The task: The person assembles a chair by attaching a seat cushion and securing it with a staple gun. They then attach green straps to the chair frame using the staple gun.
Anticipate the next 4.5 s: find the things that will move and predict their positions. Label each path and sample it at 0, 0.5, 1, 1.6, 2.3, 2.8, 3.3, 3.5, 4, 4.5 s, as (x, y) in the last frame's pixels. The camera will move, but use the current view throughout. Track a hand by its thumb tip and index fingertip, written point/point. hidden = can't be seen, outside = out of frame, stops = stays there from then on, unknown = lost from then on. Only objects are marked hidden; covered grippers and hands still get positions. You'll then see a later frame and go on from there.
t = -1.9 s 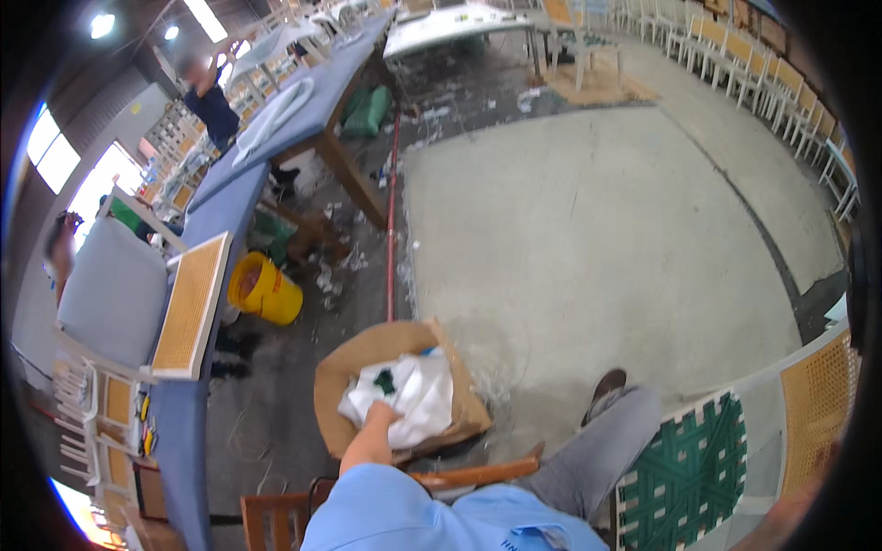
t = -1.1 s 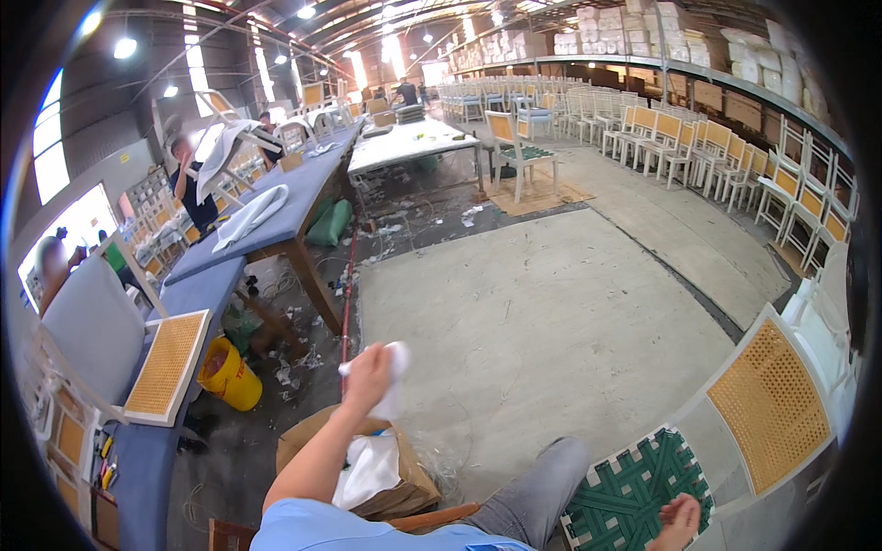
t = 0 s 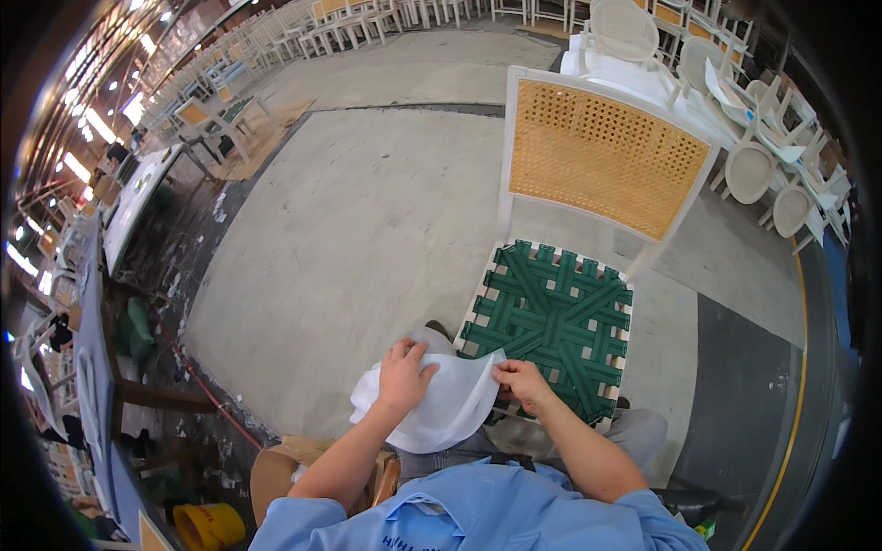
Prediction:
white fabric sheet: (438, 401) (474, 342) (547, 408) (567, 356) (541, 338) (547, 333) (548, 334) (546, 333) (557, 327) (551, 324)
left hand: (433, 359)/(426, 343) (395, 299)/(390, 300) (420, 390)/(429, 388) (464, 309)/(487, 273) (474, 286)/(480, 258) (498, 373)/(495, 339) (479, 318)/(458, 301) (479, 311)/(462, 298) (538, 380)/(550, 354) (532, 410)/(547, 384)
right hand: (495, 368)/(492, 370) (583, 360)/(583, 359) (634, 456)/(642, 454) (672, 320)/(679, 318) (649, 316)/(658, 310) (599, 396)/(610, 389) (601, 396)/(603, 391) (603, 390)/(604, 385) (606, 385)/(608, 377) (597, 394)/(608, 381)

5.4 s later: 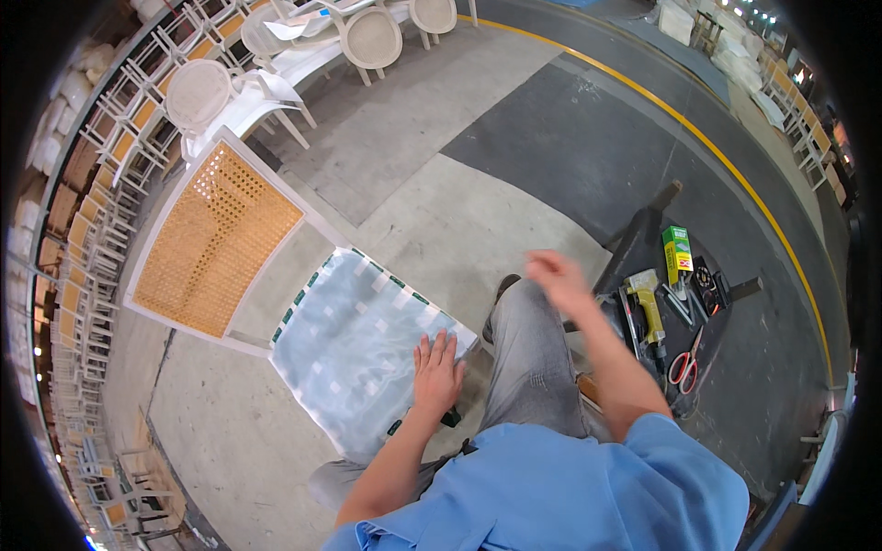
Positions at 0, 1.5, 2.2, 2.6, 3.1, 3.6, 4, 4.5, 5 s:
yellow pneumatic staple gun: (645, 306) (479, 319) (481, 324) (449, 293) (441, 293) (413, 272) (409, 272) (392, 254) (380, 246)
left hand: (461, 363)/(450, 336) (479, 351)/(470, 322) (483, 355)/(473, 325) (443, 316)/(425, 293) (445, 316)/(429, 293) (416, 298)/(405, 278) (417, 297)/(406, 277) unknown
right hand: (529, 268)/(527, 258) (507, 325)/(470, 314) (510, 323)/(473, 321) (475, 289)/(441, 288) (466, 298)/(436, 293) (444, 276)/(407, 274) (439, 278)/(407, 276) (424, 257)/(391, 257) (412, 252)/(381, 251)

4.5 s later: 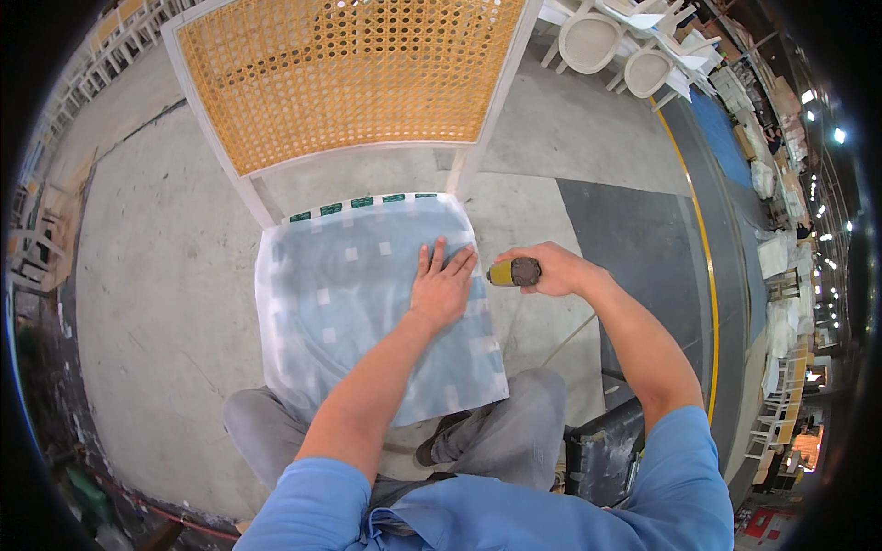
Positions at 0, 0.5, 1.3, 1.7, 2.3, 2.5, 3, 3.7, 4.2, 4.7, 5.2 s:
white fabric sheet: (375, 303) (375, 303) (375, 303) (375, 303) (375, 303) (375, 303) (379, 283) (422, 253) (413, 259) stops
white cane-back chair with green webbing: (362, 207) (362, 207) (362, 207) (362, 207) (362, 207) (362, 207) (361, 195) (373, 177) stops
yellow pneumatic staple gun: (517, 271) (512, 252) (507, 214) (495, 197) (547, 236) (632, 363) (609, 455) (617, 482) (597, 355) (573, 314) (562, 327)
right hand: (527, 292)/(497, 261) (520, 275)/(492, 245) (508, 238)/(493, 210) (497, 220)/(487, 196) (534, 252)/(538, 234) (618, 369)/(621, 335) (598, 460)/(605, 434) (611, 482)/(617, 459) (583, 340)/(584, 341) (553, 304)/(559, 309) (543, 318)/(547, 319)

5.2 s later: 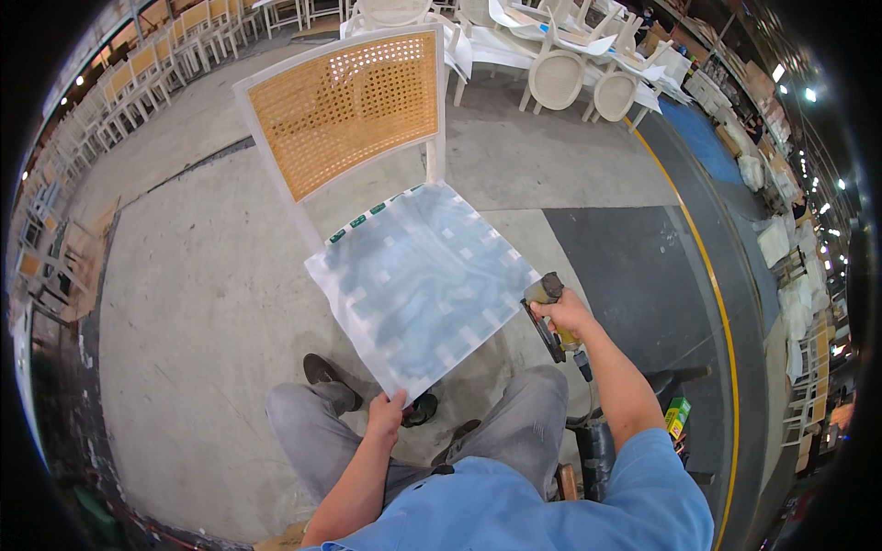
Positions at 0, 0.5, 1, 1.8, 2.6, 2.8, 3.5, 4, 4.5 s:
white fabric sheet: (420, 282) (425, 283) (444, 282) stops
yellow pneumatic staple gun: (550, 310) (597, 352) (596, 397) (590, 418) (561, 409) (565, 406) (556, 407) (555, 385) (566, 376)
strip of metal staples: hidden hidden (695, 463) (685, 457) (689, 424) (711, 420) (645, 385) hidden hidden
left hand: (404, 389)/(406, 389) (383, 376)/(378, 368) (563, 420)/(571, 413) (580, 448)/(590, 424) (566, 424)/(564, 407) (574, 431)/(573, 409) (580, 437)/(578, 402) (549, 391)/(539, 382) (566, 392)/(555, 387)
right hand: (533, 304)/(537, 306) (609, 331)/(589, 330) (627, 379)/(592, 379) (646, 451)/(646, 452) (625, 433)/(629, 424) (598, 421)/(600, 411) (577, 376)/(555, 389) (570, 353)/(548, 366) (576, 369)/(561, 371)

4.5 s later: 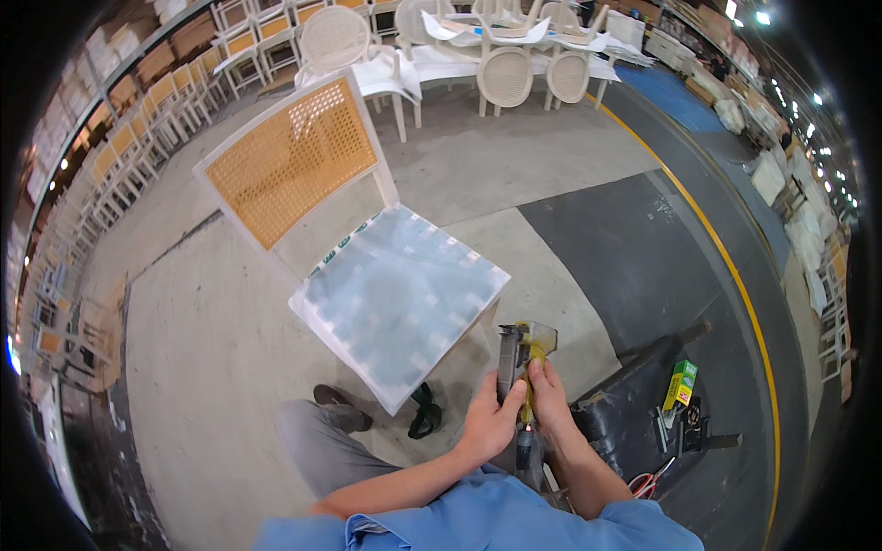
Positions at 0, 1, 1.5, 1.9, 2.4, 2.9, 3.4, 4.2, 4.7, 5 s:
yellow pneumatic staple gun: (524, 366) (550, 287) (514, 287) (512, 289) (496, 307) (477, 328) (458, 347) (491, 356) (688, 389) (630, 427)
left hand: (520, 383)/(514, 380) (392, 402)/(392, 409) (383, 406)/(386, 410) (384, 406)/(389, 407) (384, 404)/(389, 405) (387, 404)/(391, 405) (392, 403)/(397, 404) (391, 402)/(396, 404) (377, 406)/(382, 408) (377, 412)/(379, 410)
right hand: (536, 357)/(524, 362) (548, 282)/(551, 280) (505, 291)/(513, 292) (503, 295)/(514, 296) (488, 313)/(500, 312) (469, 331)/(482, 330) (451, 352)/(463, 349) (492, 346)/(497, 342) (684, 371)/(682, 369) (638, 404)/(634, 405)

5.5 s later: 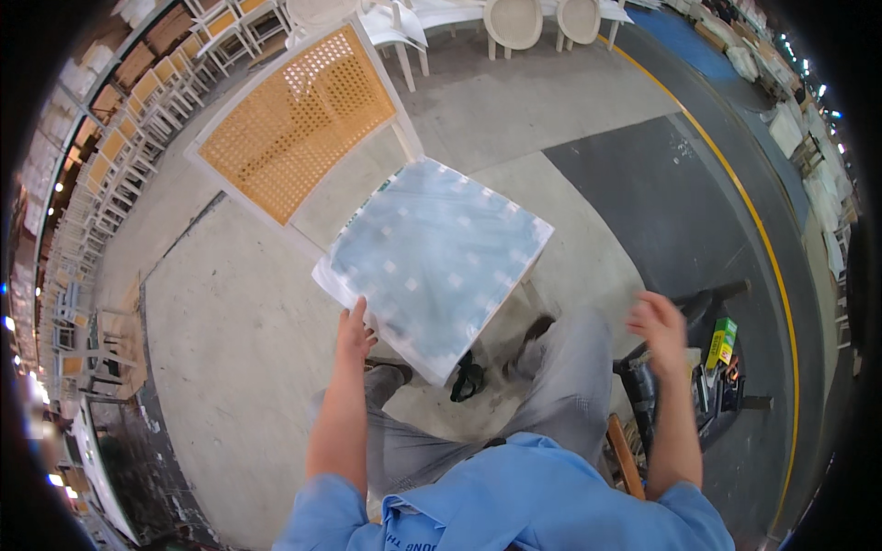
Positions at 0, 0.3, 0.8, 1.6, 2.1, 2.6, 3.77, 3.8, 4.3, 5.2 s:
white fabric sheet: (433, 264) (438, 259) (393, 281) (430, 267) (412, 278) (429, 272) (413, 258) (413, 257) (429, 264) (413, 264)
white cane-back chair with green webbing: (372, 205) (379, 195) (321, 247) (338, 283) (328, 301) stops
left hand: (360, 296)/(359, 306) (371, 284)/(383, 284) (339, 332)/(349, 332) (426, 337)/(443, 336) (357, 347)/(327, 332) (368, 350)/(367, 349) (339, 324)/(325, 321) (340, 327)/(322, 323) (375, 342)/(343, 323) (494, 303)/(495, 292)
right hand: (641, 307)/(638, 296) (477, 315)/(486, 317) (453, 321)/(466, 302) (514, 262)/(513, 245) (513, 300)/(521, 288) (526, 291)/(531, 284) (518, 277)/(524, 266) (517, 280)/(524, 268) (526, 302)/(542, 271) (526, 301)/(523, 286)

